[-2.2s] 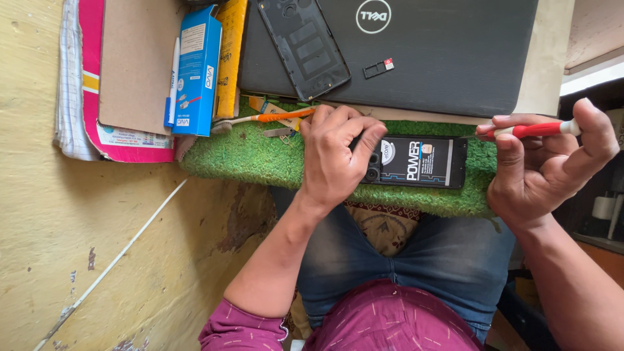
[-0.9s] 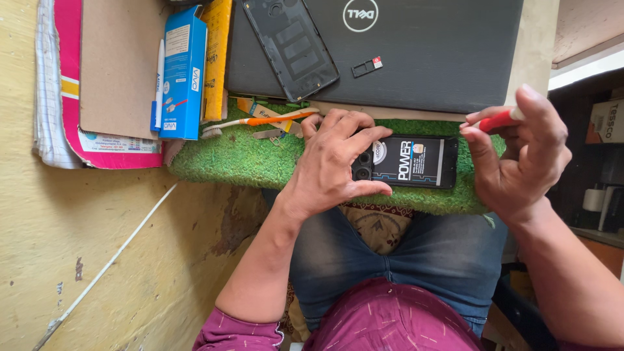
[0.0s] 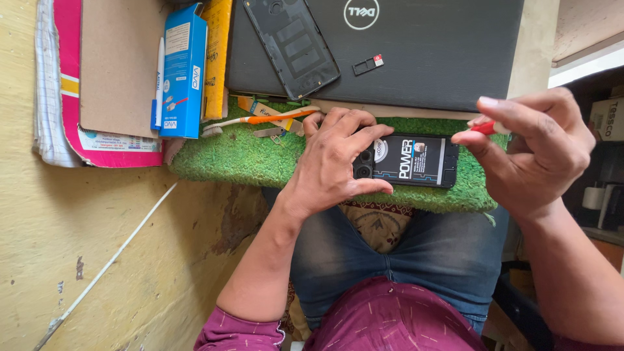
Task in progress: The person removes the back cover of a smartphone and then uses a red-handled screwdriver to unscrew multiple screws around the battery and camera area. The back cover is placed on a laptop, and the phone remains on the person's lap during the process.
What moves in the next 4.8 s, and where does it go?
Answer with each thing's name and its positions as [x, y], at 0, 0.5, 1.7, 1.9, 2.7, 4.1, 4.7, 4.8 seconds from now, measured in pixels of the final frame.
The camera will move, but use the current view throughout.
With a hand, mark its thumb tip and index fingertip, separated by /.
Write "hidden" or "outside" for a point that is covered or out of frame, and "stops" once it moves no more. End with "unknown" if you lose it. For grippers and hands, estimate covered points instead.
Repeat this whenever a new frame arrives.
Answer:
red-handled screwdriver: [485, 128] [492, 125] [483, 125] [485, 121] [527, 115] [521, 113] [511, 117] [514, 117]
left hand: [390, 195]/[387, 132] [390, 193]/[390, 126] [443, 143]/[437, 136] [447, 143]/[438, 136] [440, 142]/[435, 135] [440, 142]/[433, 136] [425, 137]/[419, 137] [421, 134]/[418, 133]
right hand: [459, 139]/[487, 97] [469, 130]/[493, 91] [460, 130]/[485, 96] [483, 119]/[498, 90] [540, 114]/[566, 90] [534, 106]/[557, 80] [517, 115]/[544, 83] [520, 115]/[548, 83]

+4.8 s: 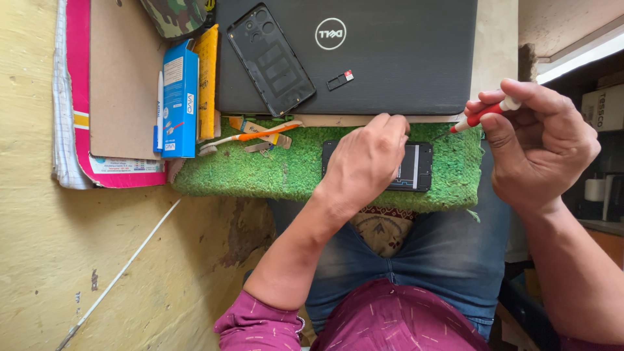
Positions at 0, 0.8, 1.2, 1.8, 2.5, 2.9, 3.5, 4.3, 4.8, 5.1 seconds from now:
red-handled screwdriver: [480, 116] [494, 115] [487, 116] [486, 118] [475, 125] [458, 130] [454, 132] [461, 121] [458, 126] [461, 127]
black phone back cover: [271, 59] [271, 59] [292, 58] [296, 61] stops
left hand: [402, 138]/[398, 137] [334, 88]/[337, 91] [295, 85]/[291, 77] [288, 85]/[288, 78] [403, 198]/[405, 141] [404, 198]/[403, 142] [405, 195]/[403, 141] [373, 123]/[386, 115] [419, 139]/[422, 136] [424, 142]/[425, 139]
right hand: [485, 114]/[505, 82] [501, 112]/[521, 88] [495, 114]/[513, 87] [494, 117]/[513, 86] [481, 120]/[497, 96] [448, 135]/[464, 111] [451, 128]/[455, 109] [445, 126]/[451, 100] [450, 121]/[461, 94] [451, 128]/[459, 97]

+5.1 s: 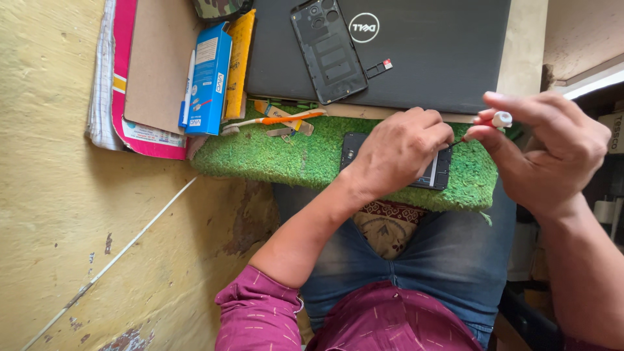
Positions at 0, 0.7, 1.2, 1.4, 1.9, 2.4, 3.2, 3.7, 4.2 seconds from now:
red-handled screwdriver: [484, 127] [507, 123] [526, 122] [525, 123] [521, 121] stops
left hand: [442, 143]/[444, 140] [443, 145]/[446, 140] [443, 147]/[444, 135] [445, 145]/[444, 137] [442, 138]/[444, 134] [330, 73]/[324, 73] [302, 59]/[293, 42] [356, 111]/[297, 41] [354, 110]/[326, 57]
right hand: [473, 128]/[485, 98] [507, 117]/[525, 99] [537, 117]/[551, 96] [537, 117]/[551, 96] [533, 116]/[548, 96] [532, 112]/[547, 92] [525, 112]/[544, 90] [526, 112]/[541, 89] [529, 112]/[548, 90]

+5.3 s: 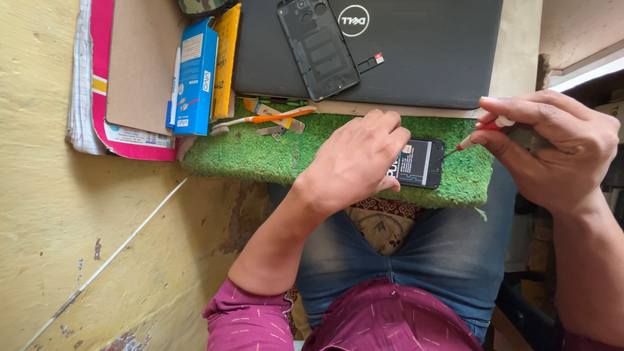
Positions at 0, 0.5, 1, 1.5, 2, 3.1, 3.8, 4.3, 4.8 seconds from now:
red-handled screwdriver: [484, 130] [458, 149] [469, 150] [461, 149] [458, 152] [467, 146] [507, 141] stops
left hand: [394, 186]/[399, 144] [394, 185]/[399, 143] [395, 185]/[400, 141] [429, 165]/[435, 137] [453, 163]/[460, 155] [433, 164]/[429, 152] [435, 162]/[433, 151] [435, 163]/[437, 148] [438, 152]/[438, 149]
right hand: [471, 130]/[485, 96] [458, 155]/[453, 134] [457, 159]/[464, 129] [463, 157]/[461, 135] [466, 155]/[458, 137] [464, 148]/[469, 123] [501, 141]/[517, 117] [503, 141]/[523, 114] [500, 140]/[519, 113]

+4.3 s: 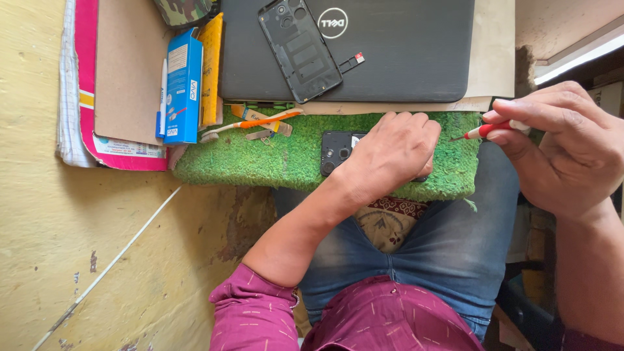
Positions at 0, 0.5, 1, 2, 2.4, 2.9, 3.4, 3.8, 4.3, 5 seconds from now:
red-handled screwdriver: [490, 130] [488, 129] [490, 128] [490, 127] [493, 126] [491, 125] [486, 123] [485, 122] [483, 124] [461, 129]
left hand: [425, 157]/[425, 142] [426, 147]/[426, 144] [424, 155]/[425, 143] [429, 146]/[427, 144] [422, 138]/[419, 130] [304, 71]/[300, 66] [295, 74]/[289, 71] [274, 55]/[278, 55] [334, 89]/[330, 80] [388, 183]/[394, 131]
right hand: [485, 131]/[502, 103] [483, 130]/[498, 102] [484, 127]/[499, 101] [482, 125]/[498, 100] [488, 125]/[503, 100] [486, 125]/[500, 97] [481, 122]/[493, 94] [481, 122]/[493, 94] [481, 122]/[490, 93] [457, 128]/[465, 99]

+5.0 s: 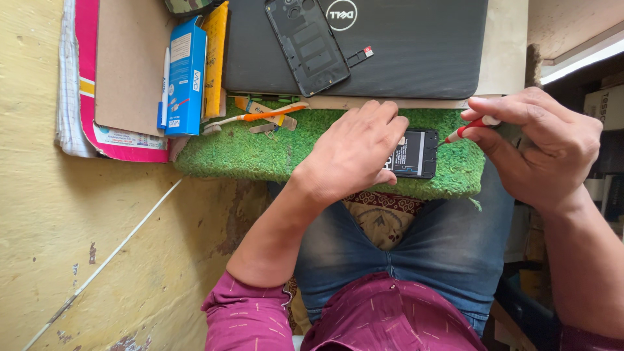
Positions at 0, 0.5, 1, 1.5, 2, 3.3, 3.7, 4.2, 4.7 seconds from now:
red-handled screwdriver: [470, 128] [464, 130] [452, 140] [445, 145] [447, 143] [447, 136] [443, 141] [449, 131] [461, 127]
left hand: [391, 181]/[400, 128] [392, 180]/[397, 134] [392, 179]/[398, 135] [405, 173]/[418, 124] [429, 152]/[452, 135] [437, 154]/[450, 135] [435, 157]/[448, 138] [420, 158]/[417, 147] [422, 152]/[421, 145]
right hand: [466, 127]/[476, 98] [456, 131]/[467, 102] [437, 146]/[448, 119] [434, 151]/[443, 126] [430, 143]/[444, 116] [441, 138]/[439, 115] [429, 149]/[435, 115] [448, 131]/[443, 101] [461, 128]/[462, 94]

